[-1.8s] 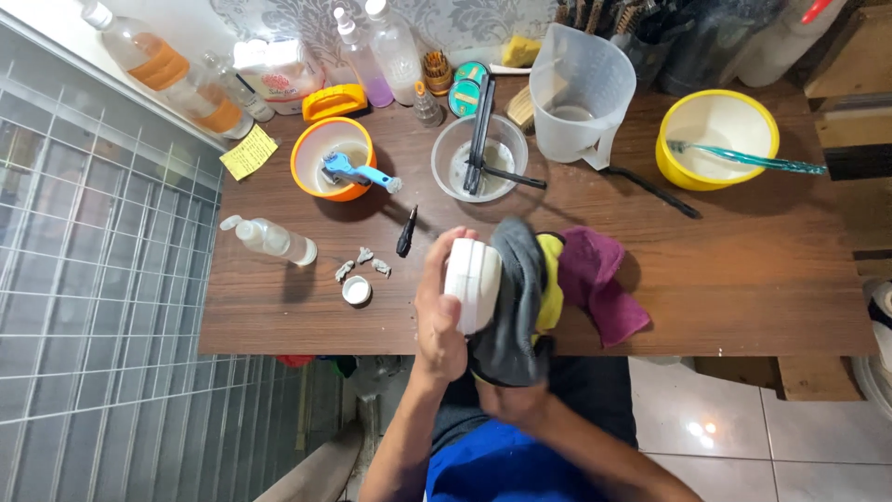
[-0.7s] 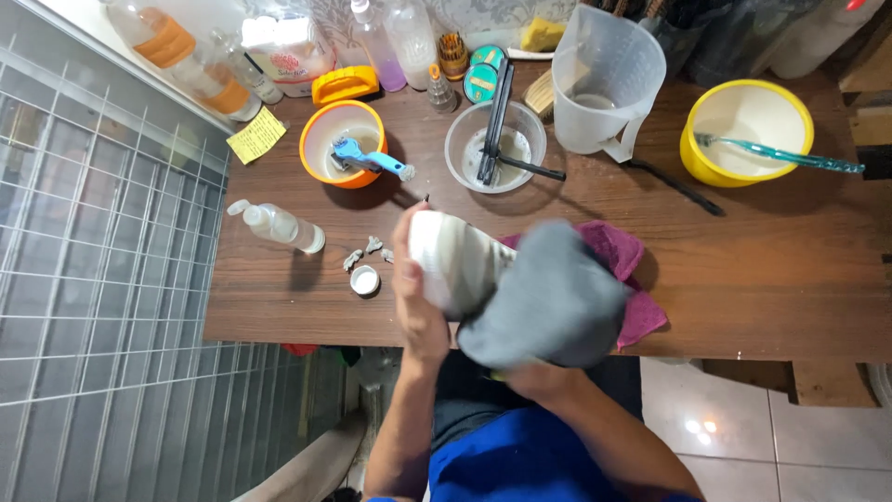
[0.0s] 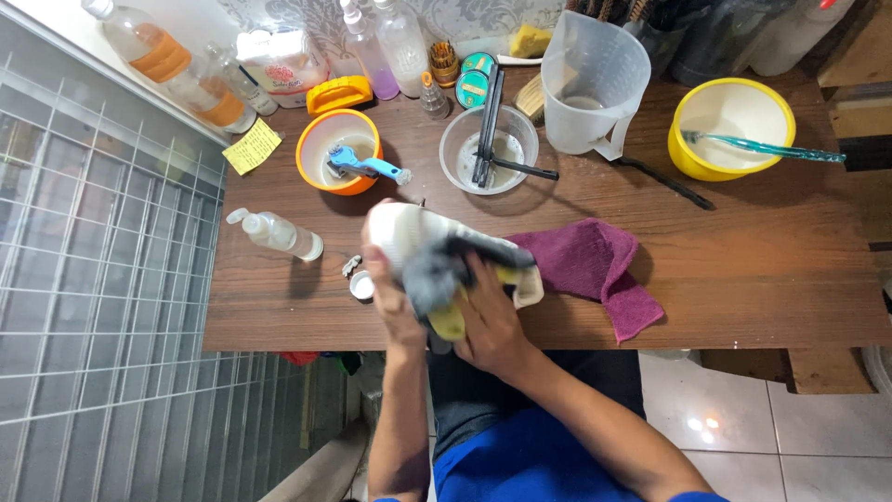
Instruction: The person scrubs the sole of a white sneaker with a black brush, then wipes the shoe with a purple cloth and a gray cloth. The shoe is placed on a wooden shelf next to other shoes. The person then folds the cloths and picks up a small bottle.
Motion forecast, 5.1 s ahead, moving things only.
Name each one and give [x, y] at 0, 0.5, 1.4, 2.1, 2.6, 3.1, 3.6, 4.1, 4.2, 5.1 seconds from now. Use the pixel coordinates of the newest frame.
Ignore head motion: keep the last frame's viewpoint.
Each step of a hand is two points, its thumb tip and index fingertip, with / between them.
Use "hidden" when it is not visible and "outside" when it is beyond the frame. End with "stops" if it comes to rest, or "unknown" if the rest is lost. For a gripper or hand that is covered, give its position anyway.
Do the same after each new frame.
white sneaker with black heel patch: [439, 244] [428, 251] [430, 265] [469, 264] [456, 309] [443, 332] [408, 318] [395, 318] [410, 323] [385, 358]
gray and yellow cloth: [449, 282] [437, 297] [512, 318] [525, 326] [524, 280] [559, 304] [514, 326] [479, 329] [535, 327] [460, 350]
left hand: [375, 257]/[399, 205] [357, 252]/[365, 204] [351, 268]/[359, 225] [432, 289]/[412, 211] [427, 333]/[453, 255] [383, 327]/[420, 299] [353, 299]/[360, 287] [338, 302]/[351, 291] [338, 298]/[351, 292] [337, 357]/[350, 345]
right hand: [458, 324]/[450, 289] [464, 328]/[467, 296] [507, 329]/[512, 319] [511, 317]/[508, 293] [522, 228]/[519, 201] [582, 259]/[587, 229] [530, 345]/[527, 341] [508, 355]/[501, 343] [545, 335]/[536, 317] [485, 364]/[479, 355]

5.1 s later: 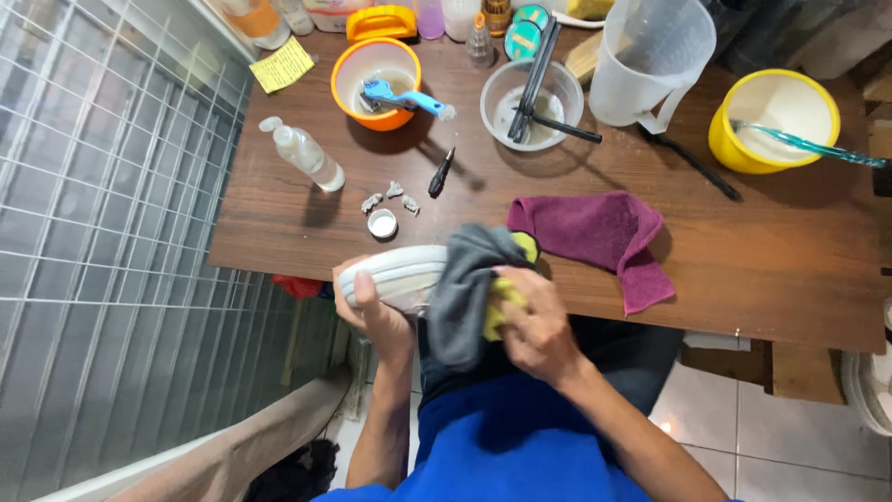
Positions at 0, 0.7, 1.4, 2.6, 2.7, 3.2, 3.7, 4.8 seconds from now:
white sneaker with black heel patch: [407, 282] [475, 332] hidden [481, 223] [463, 214] [442, 205] [558, 219] outside
gray and yellow cloth: [477, 290] [535, 247] [514, 250] [661, 233] [566, 319] [577, 248] hidden [599, 251]
left hand: [362, 271]/[373, 265] [448, 391]/[447, 324] [526, 311]/[500, 270] [426, 214]/[470, 152] [424, 216]/[470, 153] [338, 168]/[421, 110] [456, 169]/[525, 121] outside
right hand: [499, 306]/[494, 297] [544, 257]/[532, 243] [536, 300]/[540, 247] [616, 236]/[631, 188] [589, 319]/[584, 269] [604, 255]/[620, 214] [585, 365]/[686, 219] outside

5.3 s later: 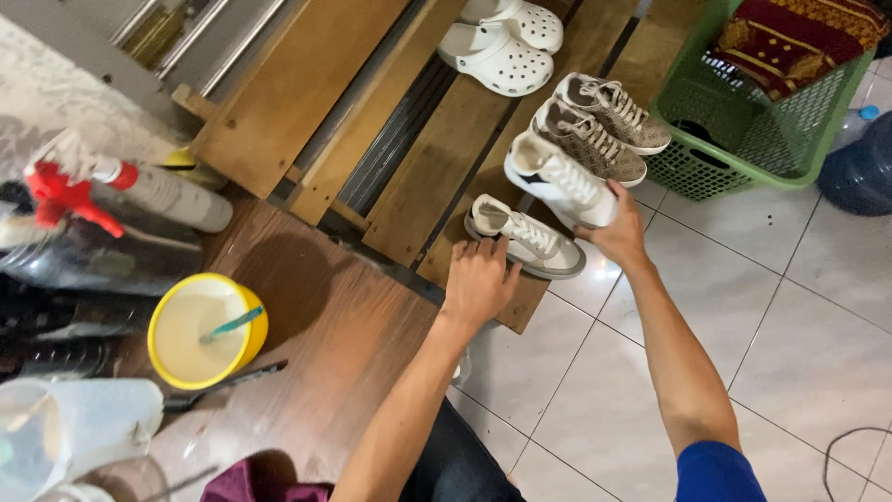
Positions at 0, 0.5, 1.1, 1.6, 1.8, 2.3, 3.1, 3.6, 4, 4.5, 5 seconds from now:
white sneaker with black heel patch: [527, 238] [527, 238] [517, 222] [523, 203] [504, 224] [469, 313] stops
purple cloth: [258, 482] [258, 482] [258, 482] [258, 482] [258, 482] [258, 482] outside outside outside outside outside
left hand: [518, 268]/[504, 245] [517, 287]/[501, 259] [520, 285]/[504, 257] [529, 267]/[526, 261] [508, 304]/[505, 296] outside outside outside outside outside outside
right hand: [575, 233]/[613, 180] [571, 225]/[604, 180] [533, 267]/[551, 203] [543, 224]/[565, 191] [532, 221]/[532, 228] [234, 348]/[242, 323] outside outside outside outside outside

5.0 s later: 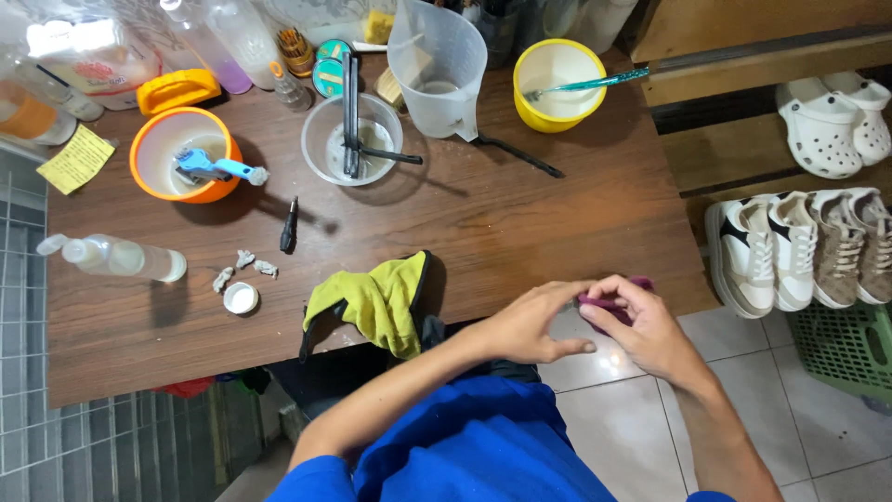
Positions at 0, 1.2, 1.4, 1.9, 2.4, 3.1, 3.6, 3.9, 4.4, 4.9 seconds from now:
gray and yellow cloth: [374, 304] [374, 331] [370, 361] [474, 206] [669, 260] [661, 261] [644, 242] [642, 235] stops
purple cloth: [613, 297] [517, 259] stops
long black brush: [521, 155] [521, 155] [521, 155] [521, 155] [521, 155] [521, 155] [521, 155] [499, 146] [474, 118] [340, 25]
clear plastic bowl with black brushes: [351, 139] [351, 139] [351, 139] [351, 139] [351, 139] [351, 139] [351, 139] [351, 139] [354, 156] [364, 162]
left hand: [584, 346]/[587, 293] [398, 296]/[397, 263] [398, 315]/[395, 288] [348, 153]/[279, 199] [657, 286]/[671, 217] [631, 223]/[634, 187] [564, 254]/[560, 228] [374, 185]/[356, 194] [335, 196]/[319, 196] [341, 222]/[330, 216]
right hand: [583, 311]/[582, 299] [407, 307]/[404, 300] [415, 312]/[396, 298] [643, 164]/[641, 159] [679, 268]/[683, 250] [698, 209]/[713, 178] [596, 192]/[602, 173] [513, 173]/[512, 146] [500, 151]/[498, 146] [360, 15]/[362, 3]

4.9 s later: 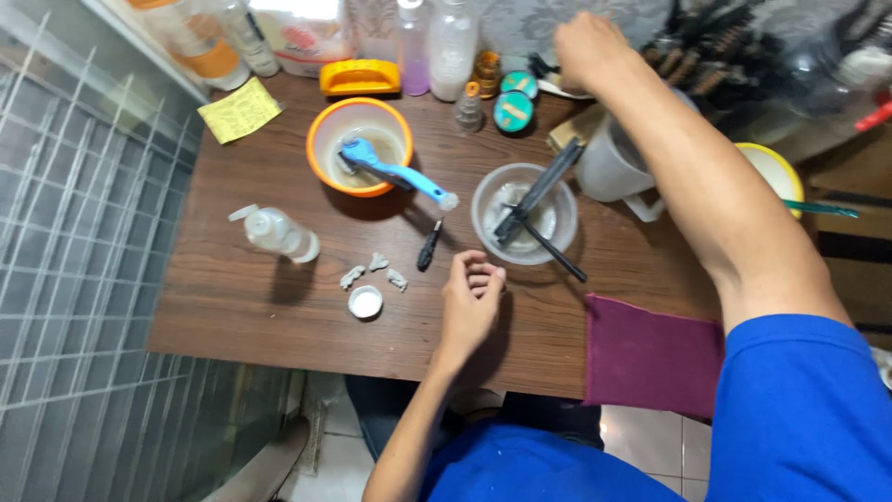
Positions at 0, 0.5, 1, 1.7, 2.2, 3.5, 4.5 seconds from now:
small clear flip-top bottle: [280, 234] [280, 234] [280, 234] [280, 234] [280, 234] [280, 234] [288, 207]
crumpled gray tissue scraps: [375, 271] [375, 271] [359, 268] [333, 270] [288, 390] [308, 384] hidden
left hand: [501, 269]/[486, 257] [484, 301]/[478, 280] [340, 286]/[328, 273] [321, 280]/[323, 277] [256, 397]/[258, 399] [313, 401]/[292, 391] [313, 217]/[272, 201]
right hand: [568, 66]/[572, 54] [588, 68]/[588, 66] [387, 289]/[380, 270] [324, 280]/[313, 268] [257, 410]/[246, 403] [298, 393]/[299, 385] [274, 254]/[245, 209]

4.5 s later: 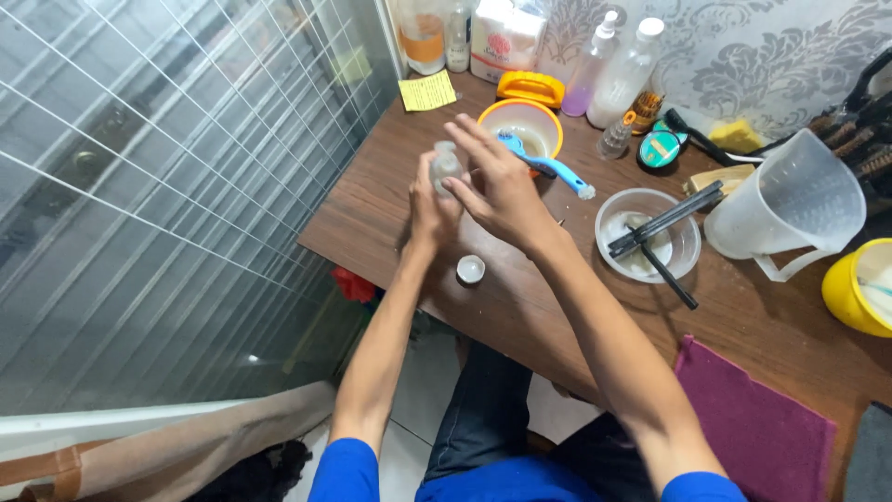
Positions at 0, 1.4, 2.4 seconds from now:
small clear flip-top bottle: [446, 170] [575, 17] [549, 47]
left hand: [466, 180]/[441, 158] [493, 66]/[498, 59] [476, 95]/[475, 86]
right hand: [450, 179]/[451, 135] outside [559, 44]/[566, 17]

